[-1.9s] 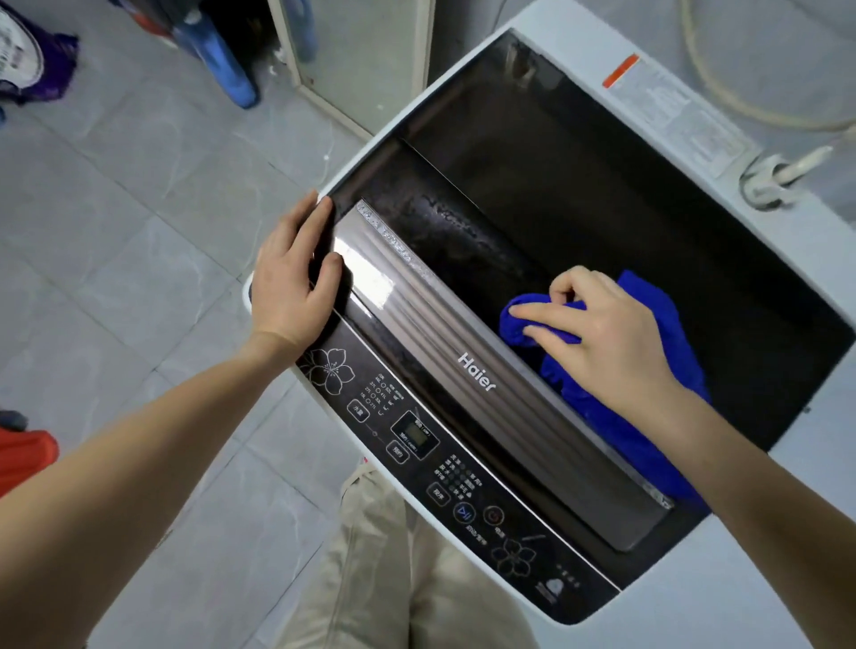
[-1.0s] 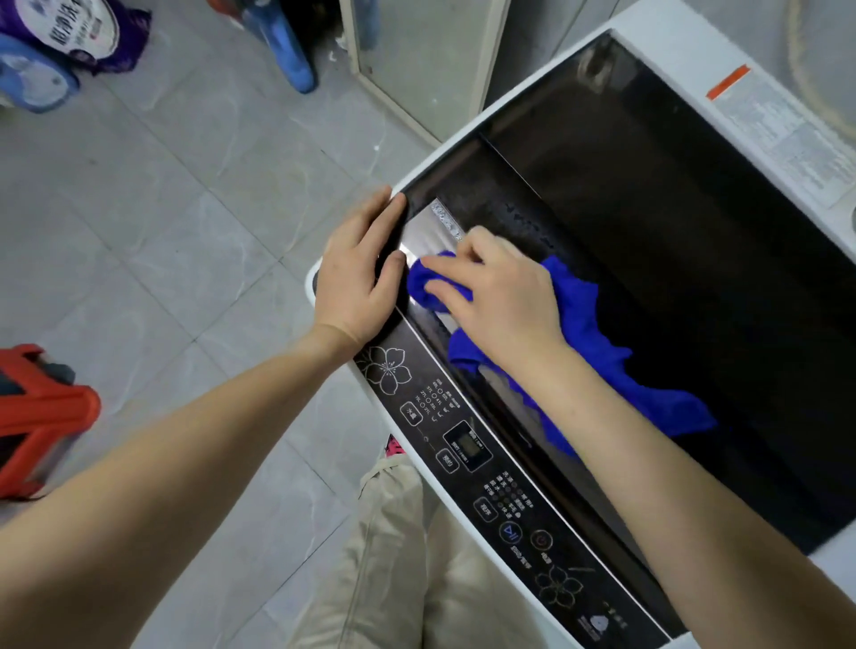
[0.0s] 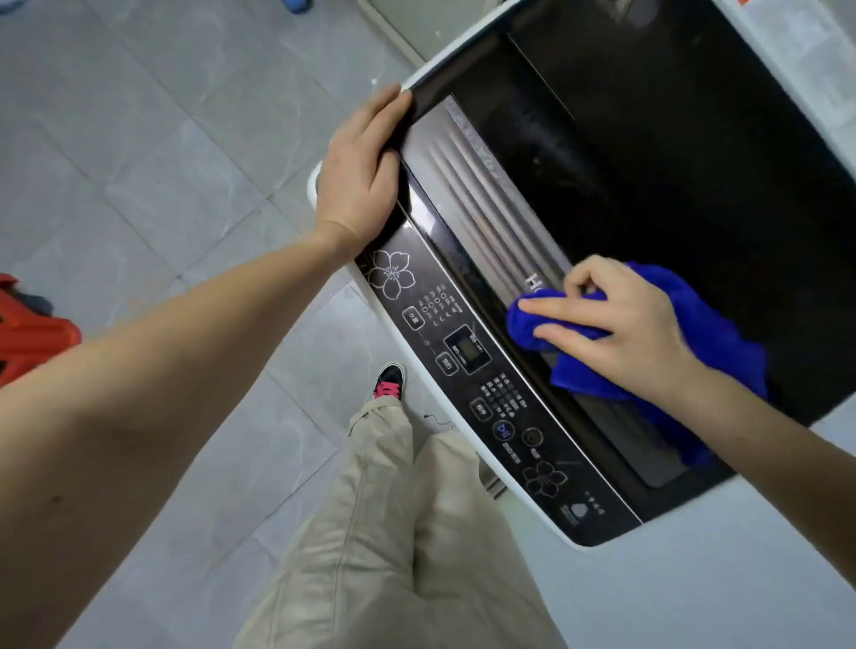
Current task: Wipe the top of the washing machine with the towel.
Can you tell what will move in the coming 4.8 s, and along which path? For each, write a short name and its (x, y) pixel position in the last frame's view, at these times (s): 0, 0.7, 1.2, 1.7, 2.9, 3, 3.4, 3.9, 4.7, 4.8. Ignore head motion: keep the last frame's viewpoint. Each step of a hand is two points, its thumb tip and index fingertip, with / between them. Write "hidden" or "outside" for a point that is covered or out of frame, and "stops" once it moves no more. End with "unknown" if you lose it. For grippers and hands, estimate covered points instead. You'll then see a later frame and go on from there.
blue towel: (675, 335) (652, 306) (682, 349) (620, 328) (467, 187) (474, 216) (552, 298) (638, 393) (701, 461) (693, 448)
left hand: (381, 158)/(402, 103) (382, 161)/(399, 96) (411, 256)/(396, 200) (389, 269)/(342, 187) (361, 285)/(312, 184) (361, 284)/(306, 186) (370, 291)/(323, 221) (410, 315)/(336, 247) stops
right hand: (541, 316)/(527, 290) (494, 260)/(483, 236) (523, 322)/(509, 301) (484, 334)/(468, 313) (333, 156)/(328, 134) (337, 213)/(329, 189) (416, 289)/(405, 268) (501, 409)/(480, 386) (573, 509)/(547, 491) (555, 485)/(531, 466)

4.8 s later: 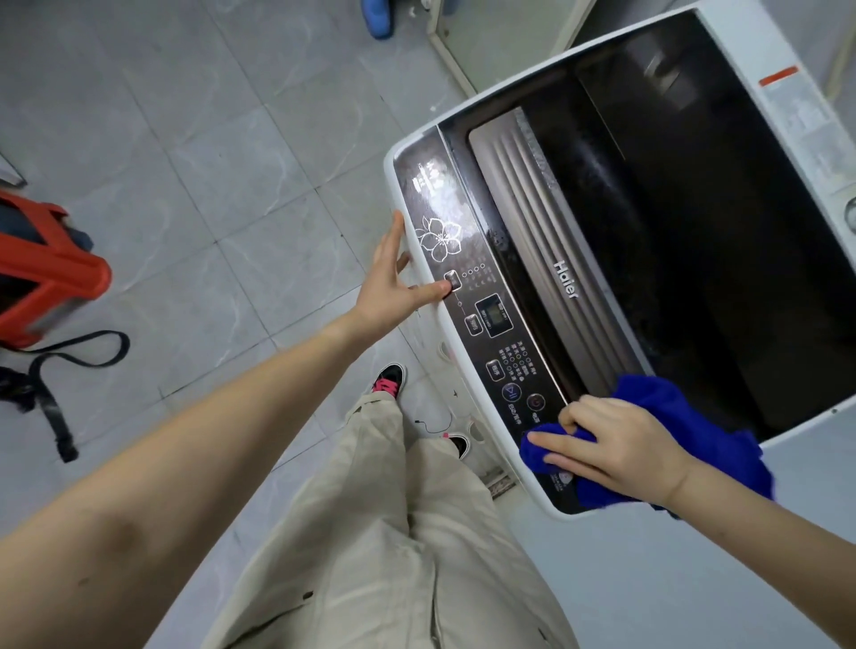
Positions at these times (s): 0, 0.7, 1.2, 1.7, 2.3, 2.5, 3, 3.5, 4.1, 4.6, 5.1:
blue towel: (675, 426) (564, 257) (517, 203) (545, 188) (627, 167) (645, 160) (666, 143) (587, 172) (573, 207) (530, 354) (487, 370)
left hand: (448, 281)/(396, 212) (439, 184)/(432, 120) (412, 181)/(429, 127) (426, 159)/(446, 114) (590, 72)/(609, 46) (588, 69)/(608, 45) (586, 69)/(610, 42) (559, 50)/(590, 40) (455, 118)/(485, 92) (391, 176)/(429, 147) (392, 183)/(426, 150)
right hand: (550, 447)/(531, 429) (475, 183)/(478, 163) (436, 140)/(440, 122) (542, 53)/(554, 44) (668, 19)/(678, 11) (694, 7)/(699, 3) outside (602, 62)/(615, 46) (477, 141)/(483, 124) (449, 272)/(458, 252) (423, 277)/(439, 261)

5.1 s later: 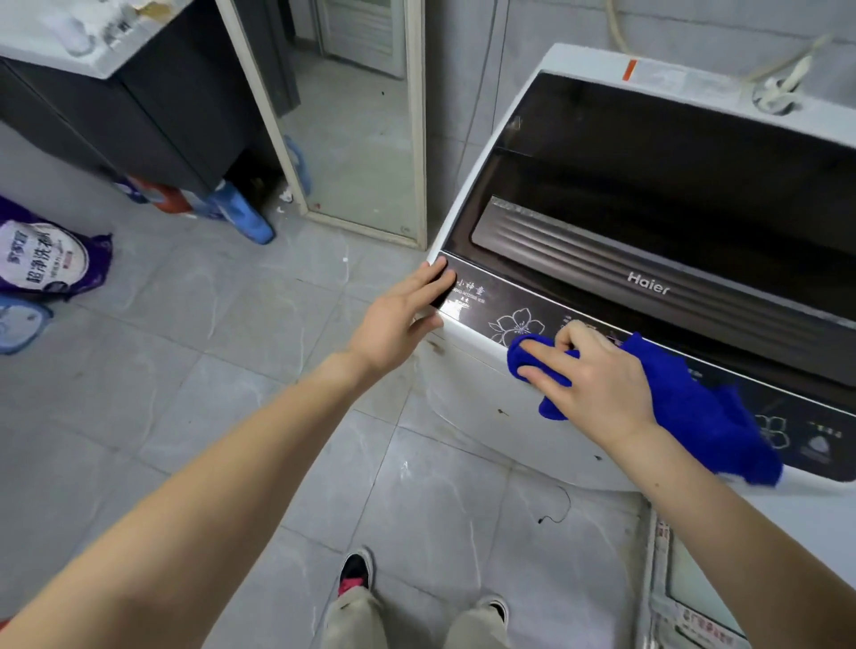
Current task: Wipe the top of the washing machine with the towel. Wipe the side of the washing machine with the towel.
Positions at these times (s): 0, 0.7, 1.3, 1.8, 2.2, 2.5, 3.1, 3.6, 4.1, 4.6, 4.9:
blue towel: (673, 401) (555, 394) (539, 459) (513, 450) (491, 423) (572, 472) (587, 480) (656, 509) (719, 510) (644, 494) (696, 491)
left hand: (435, 317)/(447, 272) (430, 317)/(442, 286) (436, 331)/(433, 294) (442, 346)/(435, 295) (440, 344)/(434, 296) (440, 340)/(435, 296) (487, 370)/(487, 326) (589, 403)/(592, 371) (638, 424)/(638, 392) (629, 421)/(637, 391) (630, 424)/(638, 390)
right hand: (531, 370)/(532, 346) (451, 329)/(462, 311) (497, 366)/(507, 355) (476, 367)/(489, 355) (453, 348)/(462, 341) (575, 405)/(588, 391) (585, 406)/(595, 394) (711, 454)/(733, 446) (855, 502)/outside (721, 458)/(747, 449) (782, 485)/(822, 486)

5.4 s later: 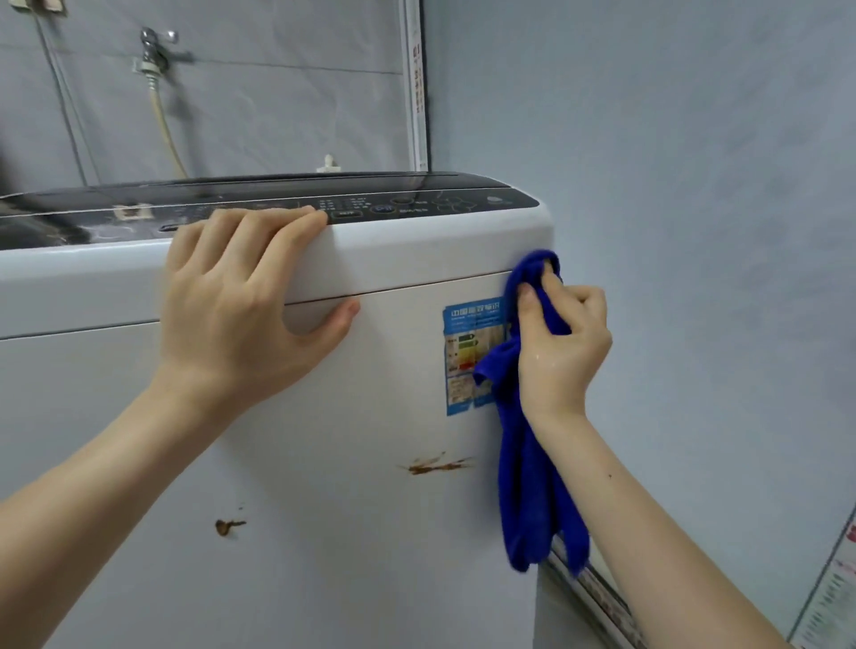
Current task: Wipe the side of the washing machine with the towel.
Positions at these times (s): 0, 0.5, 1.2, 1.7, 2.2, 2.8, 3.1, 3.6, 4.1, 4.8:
blue towel: (522, 435) (535, 462) (503, 444) (509, 487) (482, 579) (485, 628) (496, 556) (519, 556) (510, 571) (498, 535)
left hand: (344, 279)/(307, 214) (348, 296)/(302, 213) (333, 315)/(302, 231) (236, 466)/(209, 399) (184, 487)/(146, 413) (194, 467)/(143, 388) unknown
right hand: (526, 292)/(540, 269) (526, 315)/(538, 293) (479, 284)/(493, 255) (478, 350)/(489, 319) (477, 466)/(484, 445) (478, 525)/(484, 514) (500, 434)/(515, 416) (514, 426)/(532, 405) (514, 442)/(530, 421) (491, 407)/(507, 381)

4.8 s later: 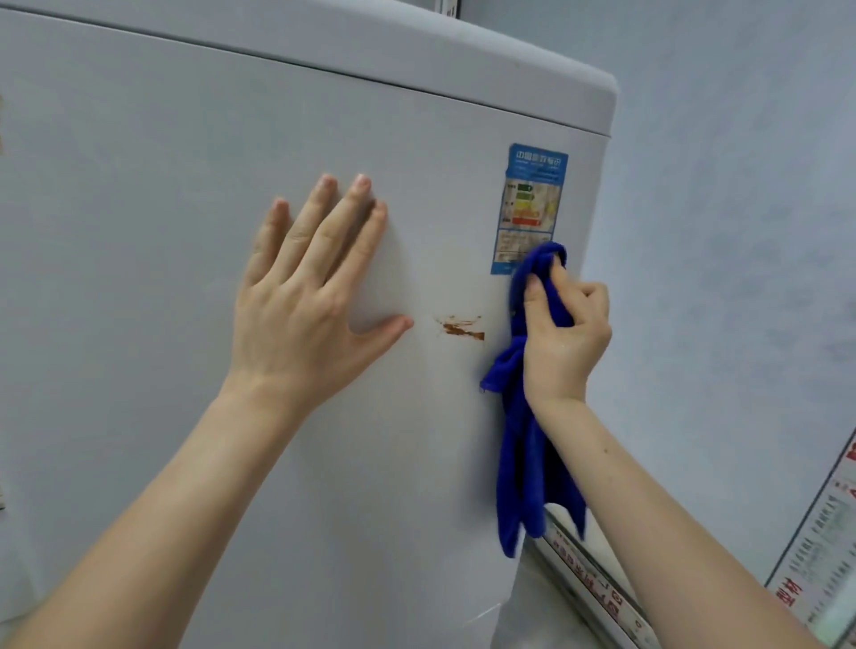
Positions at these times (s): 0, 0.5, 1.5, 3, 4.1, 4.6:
blue towel: (522, 415) (493, 441) (443, 526) (481, 310) (356, 440) (317, 522)
left hand: (398, 295)/(363, 196) (398, 296)/(362, 196) (396, 299)/(366, 198) (378, 279)/(349, 179) (220, 248)/(177, 170) (189, 263)/(156, 197)
right hand: (530, 281)/(550, 255) (504, 300)/(521, 281) (448, 429)/(461, 406) (494, 117)/(512, 90) (358, 273)/(379, 247) (331, 412)/(348, 385)

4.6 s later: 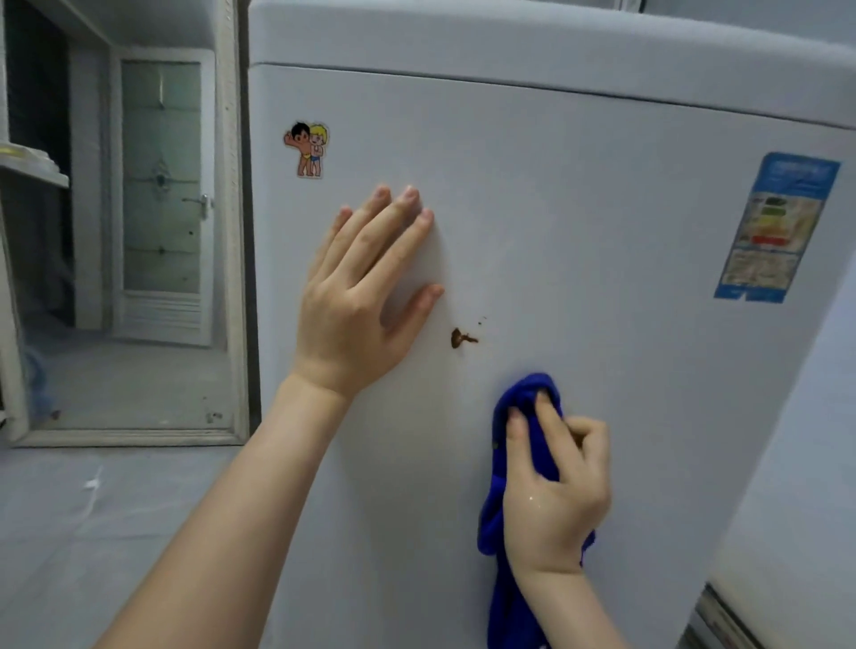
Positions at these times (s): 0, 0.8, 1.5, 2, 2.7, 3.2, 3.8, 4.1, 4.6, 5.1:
blue towel: (498, 522) (497, 456) (464, 467) (445, 450) (447, 474) (480, 399) (488, 404) (538, 441) (524, 471) (533, 576)
left hand: (425, 268)/(410, 212) (406, 284)/(401, 227) (363, 338)/(347, 275) (363, 338)/(348, 274) (364, 337)/(349, 270) (365, 334)/(354, 268) (360, 333)/(352, 272) (353, 327)/(343, 260) (343, 322)/(331, 254) (341, 346)/(334, 285)
right hand: (514, 418)/(534, 395) (505, 286)/(524, 264) (473, 316)/(488, 285) (447, 280)/(464, 250) (455, 331)/(466, 303) (457, 208)/(467, 178) (442, 227)/(446, 199) (484, 300)/(484, 278) (458, 356)/(455, 343) (474, 475)/(465, 479)

